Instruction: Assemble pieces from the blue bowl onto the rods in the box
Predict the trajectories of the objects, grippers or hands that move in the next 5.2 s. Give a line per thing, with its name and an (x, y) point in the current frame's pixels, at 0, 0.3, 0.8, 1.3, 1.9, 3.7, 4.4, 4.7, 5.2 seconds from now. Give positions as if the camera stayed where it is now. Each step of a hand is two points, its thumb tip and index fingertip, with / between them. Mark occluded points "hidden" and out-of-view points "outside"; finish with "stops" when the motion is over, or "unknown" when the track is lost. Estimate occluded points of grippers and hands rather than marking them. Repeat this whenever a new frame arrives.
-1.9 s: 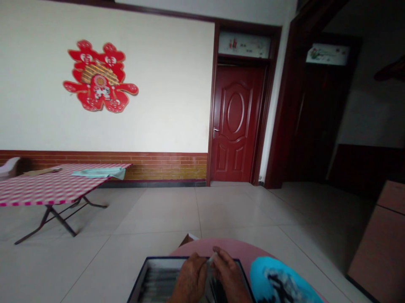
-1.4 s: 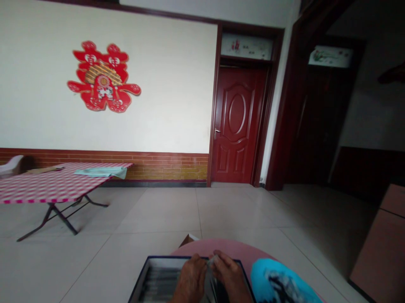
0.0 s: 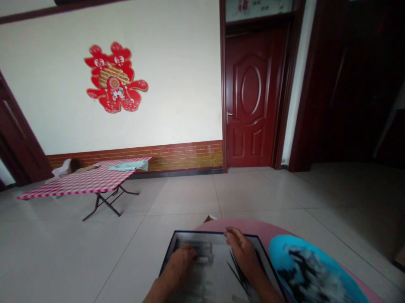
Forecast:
clear pen with cap: (195, 255) (201, 241) (200, 245) (198, 246) (200, 246) hidden hidden hidden hidden
clear pen barrel: hidden hidden hidden hidden (196, 254) (221, 234) (223, 237) stops
thin black refill rod: hidden hidden hidden hidden (219, 262) hidden (233, 228) (230, 236) (226, 235)
left hand: (191, 259)/(197, 264) (197, 243)/(201, 245) (193, 243)/(196, 247) (186, 238)/(190, 241) (190, 239)/(192, 242) (220, 239)/(224, 233) (224, 242)/(230, 236) (219, 241)/(224, 249) (222, 245)/(226, 232)
right hand: (228, 233)/(226, 230) (223, 241)/(220, 237) (213, 269)/(208, 275) (208, 272)/(205, 277) (224, 262)/(220, 262) unknown

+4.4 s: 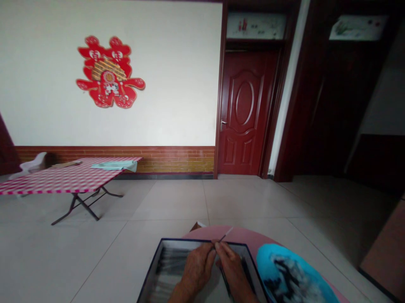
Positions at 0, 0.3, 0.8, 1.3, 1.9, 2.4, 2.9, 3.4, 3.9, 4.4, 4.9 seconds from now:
clear pen barrel: (212, 246) (212, 248) (213, 246) (211, 245) (210, 246) (211, 248) (213, 249) (214, 250) (215, 247) (214, 249) (217, 252)
thin black refill rod: (223, 237) (220, 245) (216, 244) hidden hidden hidden hidden hidden hidden hidden hidden
small pen tip piece: hidden hidden hidden hidden hidden hidden hidden hidden (250, 250) (223, 250) (221, 251)
left hand: (213, 252)/(219, 245) (208, 251)/(213, 259) (210, 255)/(216, 241) (206, 250)/(212, 239) (209, 252)/(213, 242) (209, 253)/(213, 243) (209, 255)/(215, 246) (210, 256)/(217, 248) (212, 255)/(218, 244) (213, 254)/(216, 247) (216, 258)/(220, 251)
right hand: (217, 244)/(212, 243) (230, 238)/(227, 232) (217, 244)/(214, 246) (217, 250)/(210, 240) (287, 263)/(280, 262) (280, 263)/(276, 262) (278, 257)/(271, 259) (281, 264)/(274, 261) (252, 253)/(247, 246) (224, 251)/(222, 248) (222, 253)/(219, 249)

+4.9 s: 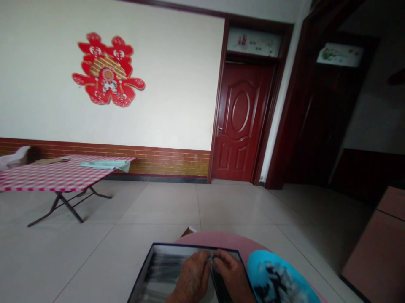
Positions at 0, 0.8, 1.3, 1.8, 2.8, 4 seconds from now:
clear pen barrel: (209, 258) (209, 260) (212, 263) (213, 264) (213, 266) (207, 247)
small pen tip piece: (213, 257) (212, 260) (215, 262) (215, 263) (215, 265) hidden
left hand: (208, 263)/(212, 257) (207, 262)/(211, 262) (209, 268)/(212, 272) (209, 269)/(211, 273) (209, 270)/(212, 275) (204, 259)/(207, 242)
right hand: (215, 259)/(212, 255) (214, 263)/(210, 260) (218, 258)/(215, 272) (216, 261)/(216, 275) (216, 262)/(217, 276) (203, 284)/(205, 299)

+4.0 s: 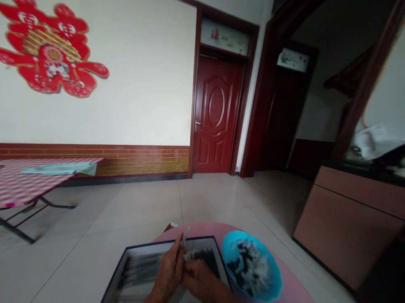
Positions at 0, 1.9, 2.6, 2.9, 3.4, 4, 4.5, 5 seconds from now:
clear pen barrel: (184, 239) (192, 248) (190, 250) (190, 253) (189, 253) (191, 255) (188, 253) (158, 253)
translucent pen cap: hidden (198, 242) (193, 246) (194, 246) (193, 249) (194, 250) (192, 250) hidden
right hand: (180, 275)/(183, 288) (200, 239)/(200, 235) (194, 244)/(194, 239) (196, 243)/(193, 239) (195, 244)/(191, 245) (196, 244)/(193, 247) (195, 244)/(193, 242) (198, 241)/(195, 239)

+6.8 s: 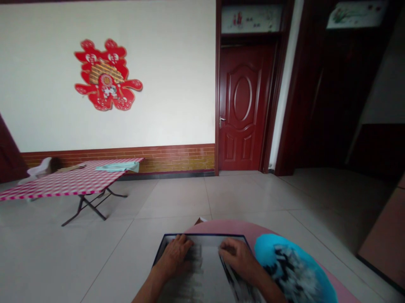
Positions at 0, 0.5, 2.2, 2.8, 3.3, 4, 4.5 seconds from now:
thin black refill rod: (223, 259) (224, 251) (220, 250) (222, 246) (223, 245) (225, 243) hidden
left hand: (187, 264)/(194, 245) (223, 260)/(221, 276) (213, 242)/(215, 245) (214, 244)/(217, 243) (218, 250)/(223, 250) (218, 251)/(222, 247) (216, 251)/(220, 243)
right hand: (222, 252)/(221, 254) (227, 239)/(225, 235) (223, 254)/(222, 259) (225, 237)/(223, 233) unknown

